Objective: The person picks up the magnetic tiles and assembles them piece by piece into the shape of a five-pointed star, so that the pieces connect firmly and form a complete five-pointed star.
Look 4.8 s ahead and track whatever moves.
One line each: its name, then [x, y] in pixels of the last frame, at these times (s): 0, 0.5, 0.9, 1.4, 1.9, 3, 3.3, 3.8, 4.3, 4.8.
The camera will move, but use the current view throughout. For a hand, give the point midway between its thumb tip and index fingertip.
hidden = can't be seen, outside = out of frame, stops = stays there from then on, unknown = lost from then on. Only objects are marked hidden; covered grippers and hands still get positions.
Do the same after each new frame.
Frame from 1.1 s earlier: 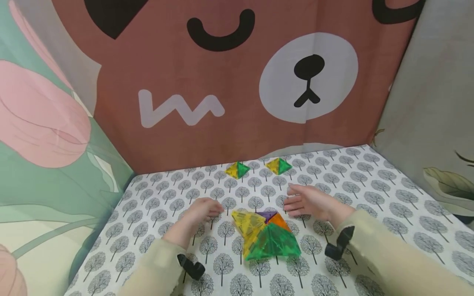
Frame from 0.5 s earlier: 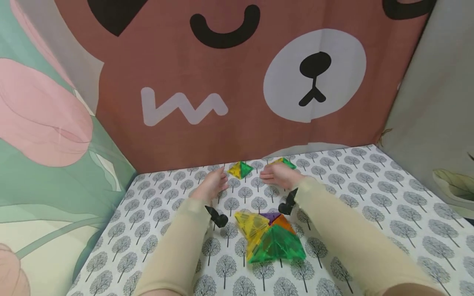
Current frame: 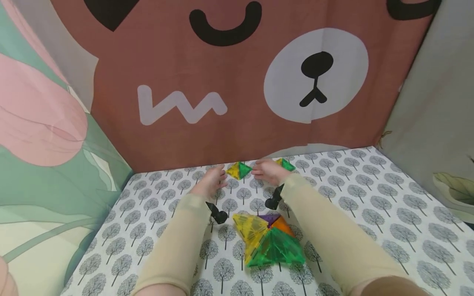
small yellow-green magnetic tile unit: [239, 171] [241, 176] [251, 190] [261, 199] [269, 205] [267, 210] [266, 210] [266, 210] [264, 210] [252, 215]
left hand: [224, 165] [228, 171] [241, 188] [250, 195] [257, 203] [258, 210] [257, 210] [256, 211] [253, 213] [244, 222]
right hand: [257, 165] [260, 168] [268, 185] [277, 196] [285, 202] [280, 210] [281, 210] [300, 237] [303, 241] [309, 218]

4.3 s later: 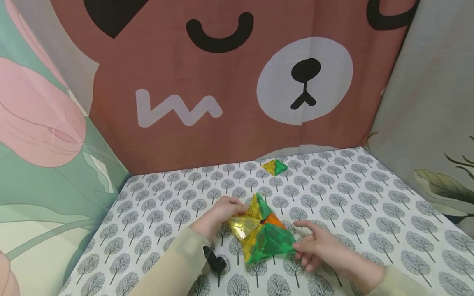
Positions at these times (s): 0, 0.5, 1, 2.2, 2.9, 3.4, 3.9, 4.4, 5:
small yellow-green magnetic tile unit: [258, 207] [248, 212] [247, 216] stops
small yellow-green magnetic tile unit: [276, 168] [276, 168] [276, 168] [268, 174] [261, 192] [260, 195] [259, 196] [261, 198] [262, 201]
left hand: [248, 210] [240, 219] [242, 227] [237, 193] [243, 188] [246, 190] [248, 194] [250, 196] [252, 201]
right hand: [295, 234] [301, 213] [300, 202] [276, 183] [279, 183] [278, 188] [274, 191] [276, 195] [277, 201]

